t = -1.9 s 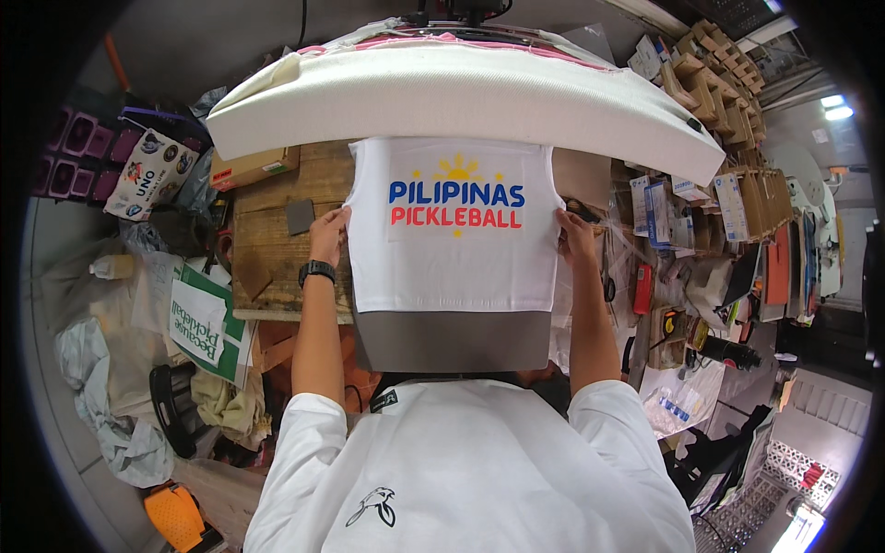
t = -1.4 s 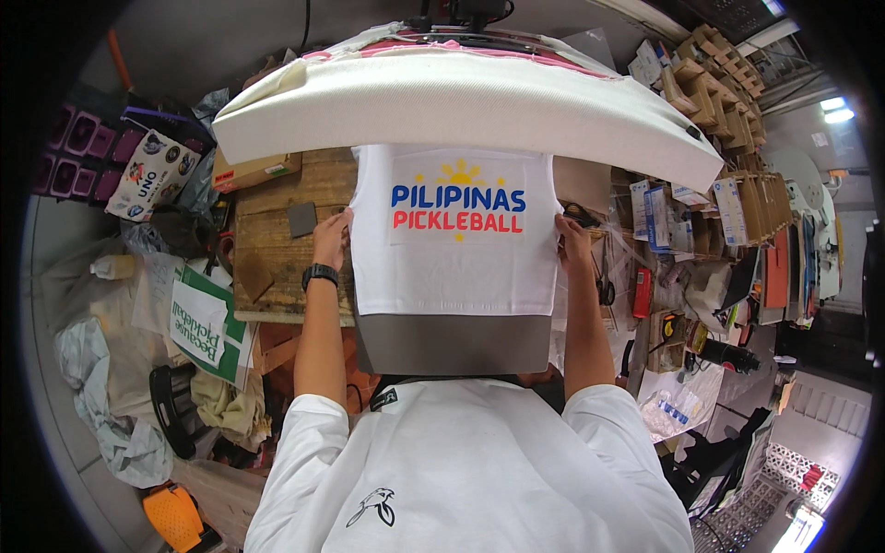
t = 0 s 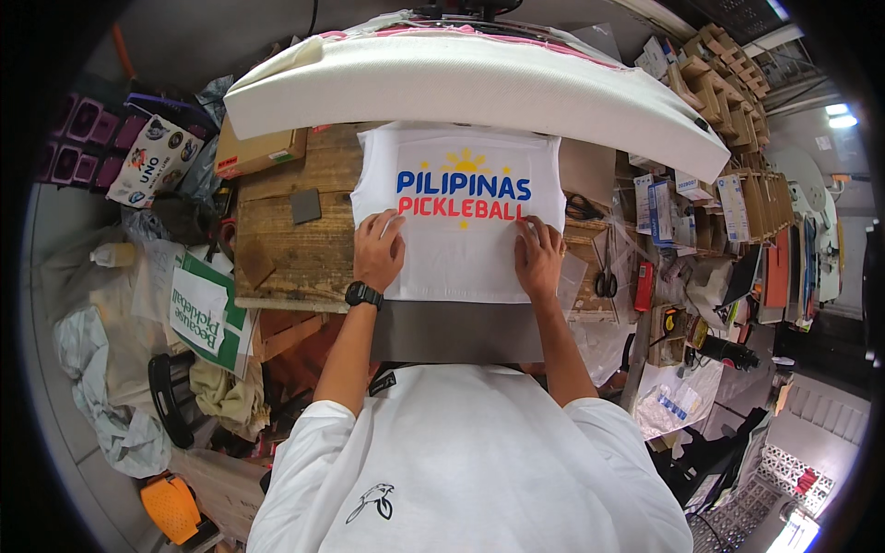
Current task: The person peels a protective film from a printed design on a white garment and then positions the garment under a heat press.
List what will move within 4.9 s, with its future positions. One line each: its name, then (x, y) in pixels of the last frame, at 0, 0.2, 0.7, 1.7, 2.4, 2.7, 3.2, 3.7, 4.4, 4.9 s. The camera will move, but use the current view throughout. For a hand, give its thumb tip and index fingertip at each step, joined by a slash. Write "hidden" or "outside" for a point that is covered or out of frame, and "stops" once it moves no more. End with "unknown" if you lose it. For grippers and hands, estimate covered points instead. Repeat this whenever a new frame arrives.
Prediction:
left hand: (395, 238)/(401, 220) (394, 238)/(401, 220) (394, 238)/(401, 220) (396, 235)/(400, 219) (396, 234)/(399, 219) (395, 235)/(399, 221) (396, 235)/(399, 221) (395, 234)/(398, 219) (349, 201)/(353, 202) (325, 192)/(350, 195)
right hand: (522, 241)/(521, 222) (521, 241)/(520, 222) (522, 240)/(521, 222) (519, 241)/(522, 220) (518, 240)/(523, 220) (518, 240)/(522, 220) (518, 240)/(522, 220) (519, 238)/(525, 218) (566, 210)/(558, 211) (573, 207)/(561, 207)

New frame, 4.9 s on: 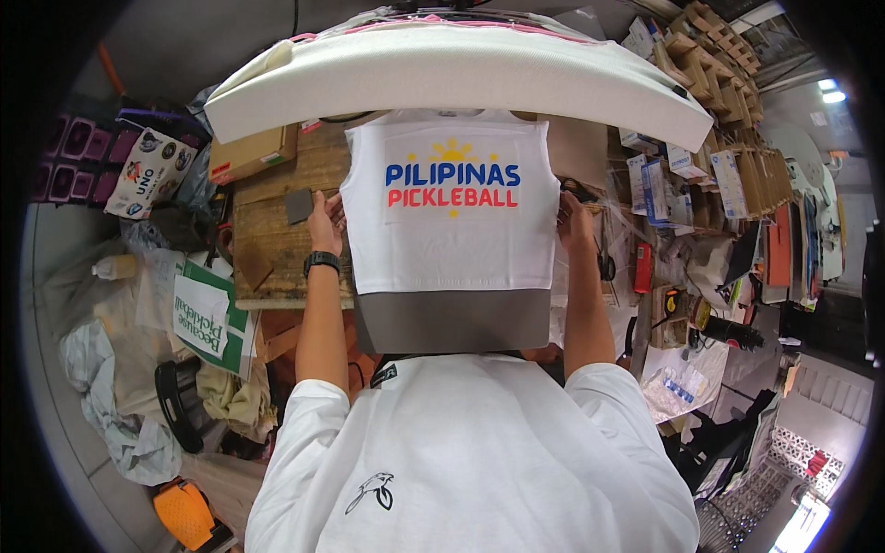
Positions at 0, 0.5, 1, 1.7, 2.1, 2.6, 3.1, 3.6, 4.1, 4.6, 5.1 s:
left hand: (317, 191)/(342, 193) (312, 192)/(342, 194) (327, 192)/(341, 193) (338, 199)/(344, 193) (344, 201)/(346, 189) (345, 204)/(344, 191) (348, 205)/(346, 190) (355, 214)/(346, 193) (350, 218)/(331, 198) (346, 209)/(341, 201) (349, 187)/(352, 195)
right hand: (565, 191)/(554, 192) (565, 193)/(555, 192) (564, 196)/(555, 195) (561, 199)/(554, 199) (559, 192)/(552, 189) (554, 187)/(549, 189) (552, 188)/(549, 192) (549, 200)/(547, 200) (551, 218)/(549, 216) (553, 212)/(548, 217) (552, 188)/(550, 194)

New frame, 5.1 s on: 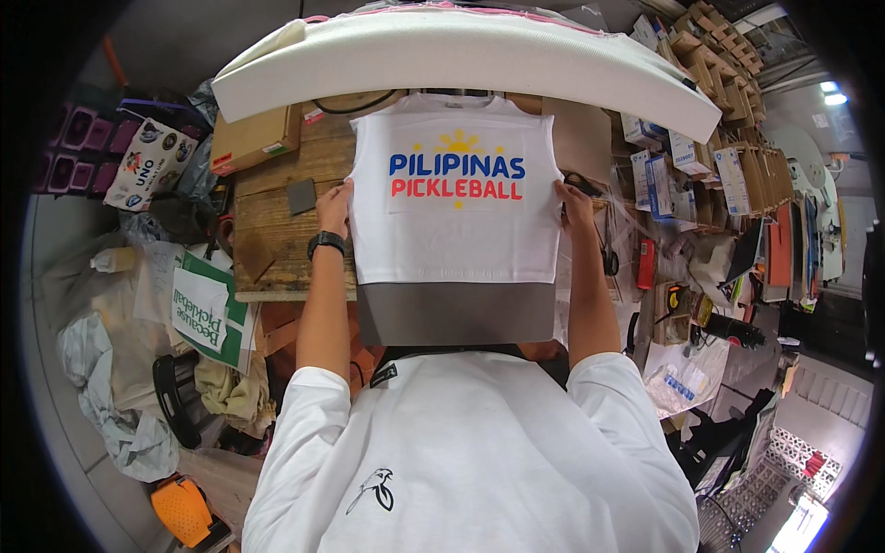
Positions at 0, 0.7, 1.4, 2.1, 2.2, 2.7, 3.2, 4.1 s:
left hand: (350, 179)/(353, 187) (355, 212)/(352, 210) (355, 246)/(352, 243) (347, 275)/(347, 263) (363, 256)/(365, 239) (381, 281)/(365, 253) (396, 230)/(389, 202) (403, 237)/(396, 210)
right hand: (555, 182)/(553, 188) (552, 203)/(551, 204) (554, 243)/(556, 243) (569, 274)/(571, 268) (571, 261)/(574, 251) (541, 280)/(556, 255) (511, 227)/(520, 202) (508, 230)/(521, 209)

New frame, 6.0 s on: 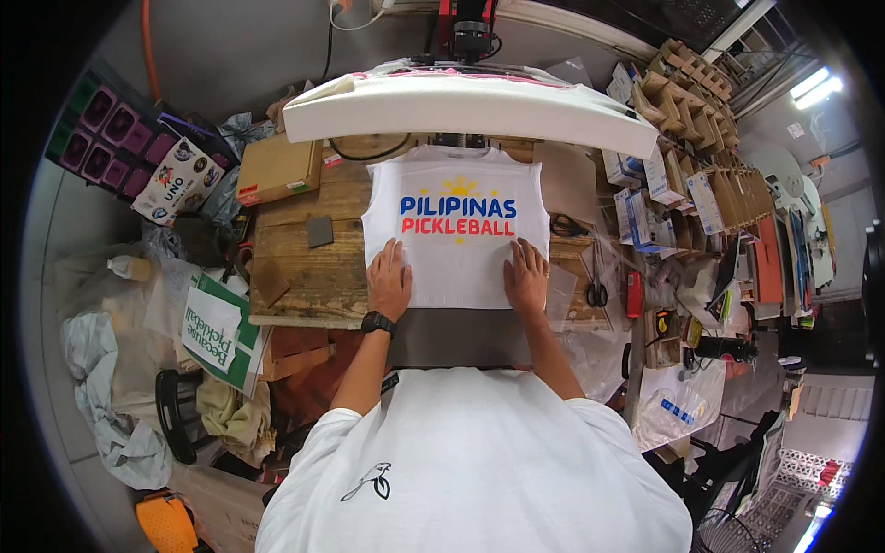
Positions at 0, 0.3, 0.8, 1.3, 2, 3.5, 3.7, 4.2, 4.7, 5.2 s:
left hand: (406, 269)/(399, 244) (408, 269)/(402, 245) (409, 268)/(403, 246) (409, 269)/(402, 245) (363, 237)/(356, 232) (359, 220)/(363, 229) (358, 220)/(361, 230) (377, 295)/(374, 289) (408, 265)/(405, 246) (410, 264)/(406, 243)
right hand: (509, 264)/(515, 242) (508, 264)/(516, 244) (508, 265)/(516, 245) (508, 264)/(515, 245) (539, 245)/(546, 243) (546, 223)/(547, 232) (547, 223)/(547, 232) (530, 305)/(529, 295) (510, 263)/(514, 243) (507, 259)/(515, 240)

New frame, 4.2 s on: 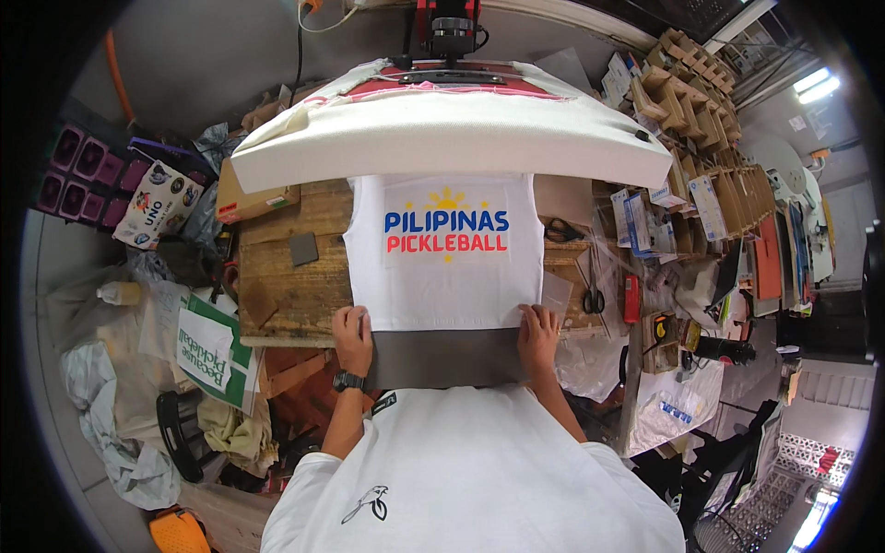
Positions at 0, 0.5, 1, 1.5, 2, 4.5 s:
cloth-covered heat press upper platen: (451, 122) (451, 122) (451, 122) (451, 122) (451, 122) (461, 169)
gray heat press lower platen: (447, 358) (447, 358) (447, 358) (447, 358) (447, 358) (454, 258)
left hand: (365, 316)/(361, 309) (395, 283)/(391, 263) (397, 281)/(392, 260) (397, 281)/(392, 260) (396, 281)/(390, 259) (449, 298)/(454, 307)
right hand: (523, 317)/(522, 307) (501, 274)/(505, 254) stops

